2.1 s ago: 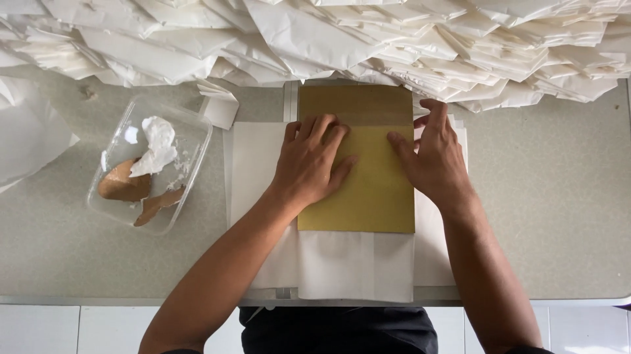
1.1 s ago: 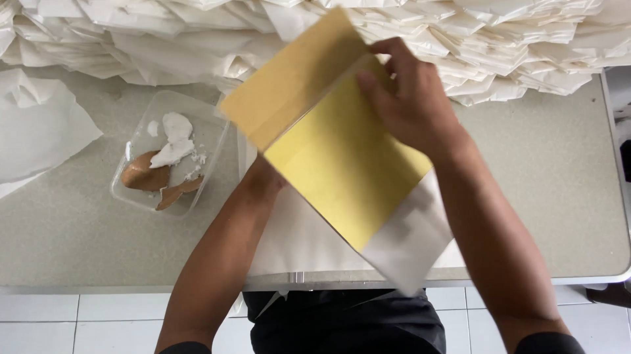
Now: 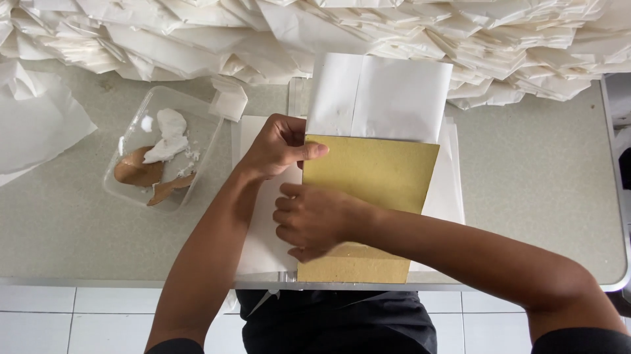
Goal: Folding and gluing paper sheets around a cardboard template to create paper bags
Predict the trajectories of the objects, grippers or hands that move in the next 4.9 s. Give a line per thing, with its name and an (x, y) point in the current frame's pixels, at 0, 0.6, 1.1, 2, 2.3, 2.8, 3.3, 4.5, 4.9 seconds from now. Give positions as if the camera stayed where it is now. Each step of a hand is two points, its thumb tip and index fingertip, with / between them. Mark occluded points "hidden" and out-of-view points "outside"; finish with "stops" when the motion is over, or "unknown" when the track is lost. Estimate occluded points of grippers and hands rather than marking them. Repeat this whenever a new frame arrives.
yellow cardboard template wrapped with white paper: (370, 172) (367, 175) (367, 188) (364, 201) (369, 196) (361, 201) (357, 197) (353, 201) (352, 201)
left hand: (321, 151)/(320, 147) (316, 130)/(315, 136) (313, 124)/(317, 129) (289, 102)/(289, 105) (317, 141)/(314, 157) (303, 120)/(305, 126) (312, 116)/(310, 125) (384, 165)/(393, 159) (387, 166)/(396, 156)
right hand: (292, 252)/(302, 228) (289, 242)/(315, 224) (291, 259)/(317, 239) (305, 271)/(319, 250) (306, 264)/(319, 244) (298, 278)/(314, 256) (302, 270)/(303, 243) (474, 112)/(423, 135) (475, 113)/(423, 135)

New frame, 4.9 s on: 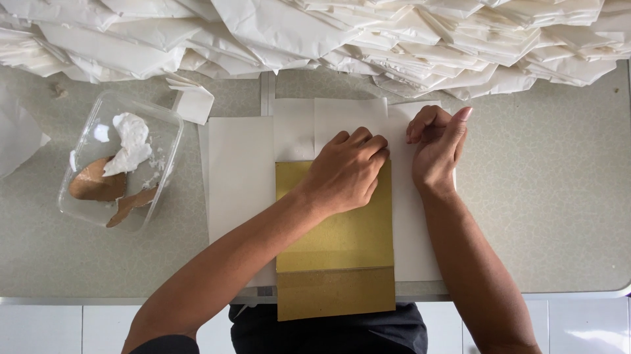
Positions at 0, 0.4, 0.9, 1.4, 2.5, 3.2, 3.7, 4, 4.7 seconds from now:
yellow cardboard template wrapped with white paper: (334, 208) (333, 210) (333, 205) (341, 193) (342, 223) (333, 204) (339, 199) (346, 203) (339, 212)
left hand: (372, 169)/(382, 158) (371, 171)/(370, 159) (366, 164)/(363, 151) (307, 147)/(262, 109) (300, 219)/(300, 197) (308, 217)/(300, 187) (305, 195)/(277, 157) (293, 188)/(287, 165) (299, 191)/(256, 145)
right hand: (471, 114)/(412, 136) (395, 120)/(407, 121) (381, 151)/(397, 123) (403, 145)/(414, 119) (402, 121)/(390, 135) (409, 113)/(405, 103) (400, 126)/(411, 101) (392, 137)/(393, 146) (391, 127)/(406, 113)

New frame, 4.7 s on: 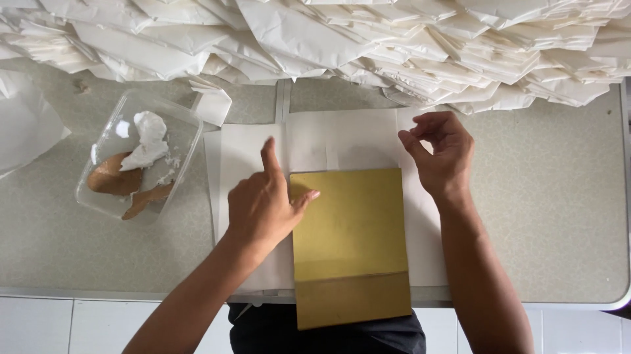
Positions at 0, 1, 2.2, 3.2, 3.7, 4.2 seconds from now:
brown glue spreader scrap: (147, 200) (147, 200) (143, 110) (400, 117) (413, 110) (417, 111)
left hand: (310, 192)/(271, 147) (317, 130)/(317, 113) (316, 131)/(307, 117) (330, 131)/(318, 119) (354, 167)/(347, 145) (364, 212)/(354, 167)
right hand: (400, 135)/(415, 122) (149, 224)/(162, 203) (148, 108)/(144, 103) (398, 121)/(415, 119) (417, 115)/(428, 115) (420, 113)/(431, 111)

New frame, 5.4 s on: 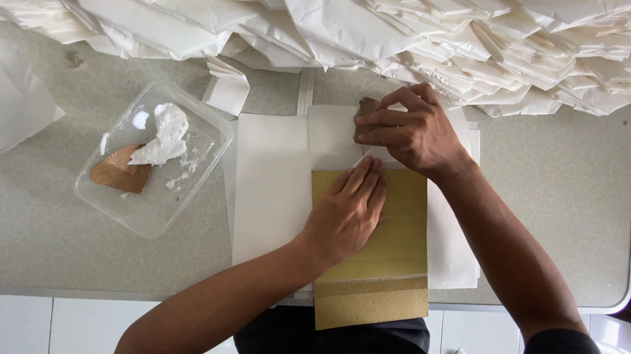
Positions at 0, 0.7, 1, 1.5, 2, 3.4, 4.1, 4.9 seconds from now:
brown glue spreader scrap: (367, 118) (372, 98) (366, 115) (287, 143) (185, 166) (203, 165) stops
left hand: (384, 216)/(385, 177) (389, 214)/(384, 178) (388, 214)/(385, 178) (380, 205)/(377, 188) (391, 193)/(385, 180) (381, 185)/(366, 148) (381, 193)/(361, 155) (372, 179)/(356, 146)
right hand: (376, 123)/(364, 137) (364, 102)/(361, 109) (366, 117)/(358, 132) (303, 143)/(289, 143) (190, 166)/(191, 171) (429, 131)/(406, 141) (426, 129)/(402, 136) (422, 131)/(400, 136)

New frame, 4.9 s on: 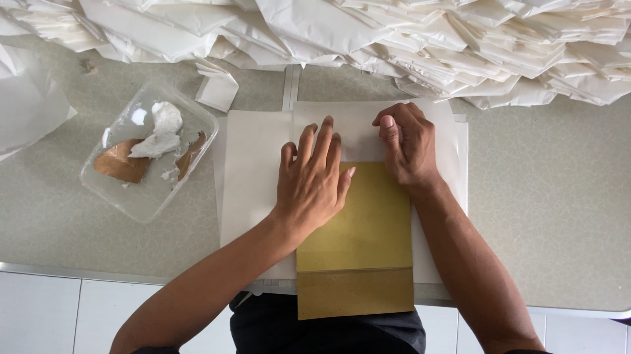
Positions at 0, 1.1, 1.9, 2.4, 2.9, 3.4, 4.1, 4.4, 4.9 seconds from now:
left hand: (350, 169)/(335, 138) (340, 156)/(335, 145) (338, 148)/(335, 144) (334, 122)/(335, 114) (332, 140)/(339, 130) (340, 125)/(341, 87) (335, 105)/(337, 77) (338, 106)/(337, 79) (334, 135)/(340, 85)
right hand: (391, 118)/(376, 126) (384, 119)/(372, 125) stops

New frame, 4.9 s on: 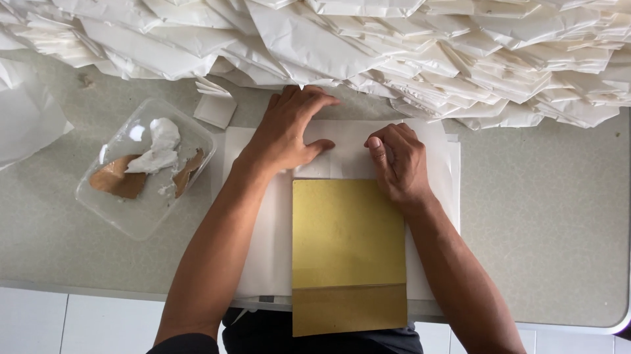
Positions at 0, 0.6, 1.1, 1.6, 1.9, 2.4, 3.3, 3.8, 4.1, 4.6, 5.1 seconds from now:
left hand: (330, 153)/(336, 105) (327, 155)/(325, 104) (328, 155)/(325, 110) (338, 148)/(334, 108) (337, 131)/(331, 98) (332, 126)/(329, 100) (333, 117)/(328, 119) (335, 108)/(319, 113) (336, 112)/(318, 112) (312, 133)/(291, 133) (300, 145)/(288, 142)
right hand: (374, 139)/(367, 147) (373, 140)/(365, 147) (371, 141)/(364, 149) (372, 140)/(364, 149) (371, 140)/(365, 150) (373, 141)/(364, 149) (377, 140)/(367, 150) (377, 141)/(366, 150) (377, 141)/(367, 150) (377, 140)/(372, 151) (383, 175)/(416, 150)

